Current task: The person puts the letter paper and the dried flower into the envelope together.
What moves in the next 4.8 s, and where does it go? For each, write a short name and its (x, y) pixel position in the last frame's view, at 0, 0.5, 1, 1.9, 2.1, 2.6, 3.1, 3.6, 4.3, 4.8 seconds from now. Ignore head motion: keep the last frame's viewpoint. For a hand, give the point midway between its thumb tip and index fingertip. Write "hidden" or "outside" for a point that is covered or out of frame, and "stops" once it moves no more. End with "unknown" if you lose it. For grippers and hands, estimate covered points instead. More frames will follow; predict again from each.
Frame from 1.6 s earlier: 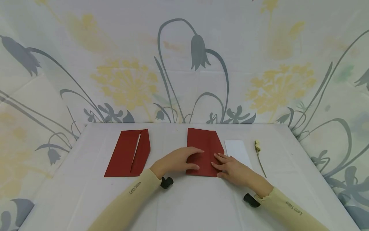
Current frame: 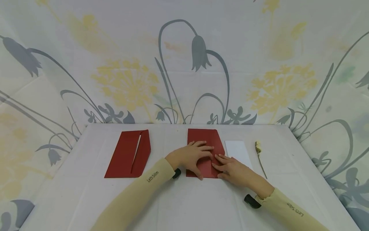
folded white letter paper: (239, 157) (239, 157) (239, 157) (239, 157) (239, 157) (240, 160) (240, 159) (241, 158) (240, 152) (228, 147)
right hand: (217, 170) (217, 170) (225, 162) (245, 155) (245, 157) (245, 157) (247, 155) (250, 154) (249, 147) (239, 144)

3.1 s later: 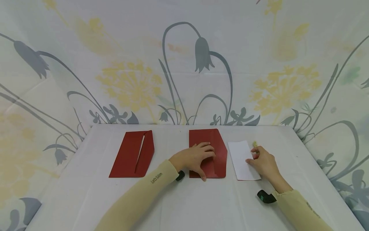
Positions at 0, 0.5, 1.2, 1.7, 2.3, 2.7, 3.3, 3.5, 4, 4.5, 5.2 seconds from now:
folded white letter paper: (243, 160) (244, 159) (243, 152) (232, 147) (224, 152) (220, 154) (217, 155) (216, 155) stops
right hand: (250, 156) (253, 155) (252, 147) (242, 145) (233, 149) (229, 151) (221, 152) (220, 152) (218, 151) (216, 151) (218, 154)

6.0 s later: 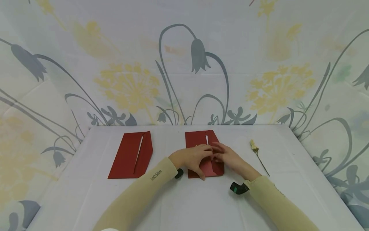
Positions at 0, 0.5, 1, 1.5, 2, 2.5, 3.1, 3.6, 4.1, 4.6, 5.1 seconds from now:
dried flower with stem: (258, 157) (258, 157) (258, 157) (258, 157) (258, 157) (258, 159) (258, 159) (254, 157) (252, 156) (250, 156) (242, 153)
right hand: (214, 147) (213, 148) (224, 148) (248, 142) (260, 149) (256, 154) (255, 154) (255, 155) (254, 156) (252, 154) (243, 151)

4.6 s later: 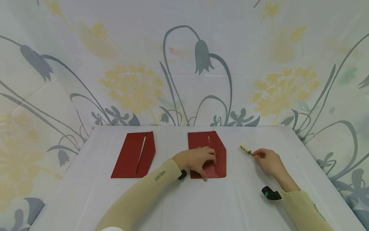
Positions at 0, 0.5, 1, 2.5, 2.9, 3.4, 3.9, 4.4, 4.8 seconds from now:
dried flower with stem: (254, 157) (246, 154) (233, 153) (217, 152) (216, 153) (213, 155) (216, 153) (216, 153) (213, 150)
right hand: (255, 156) (246, 153) (231, 150) (217, 147) (217, 149) (215, 150) (213, 151) (220, 146) (217, 143)

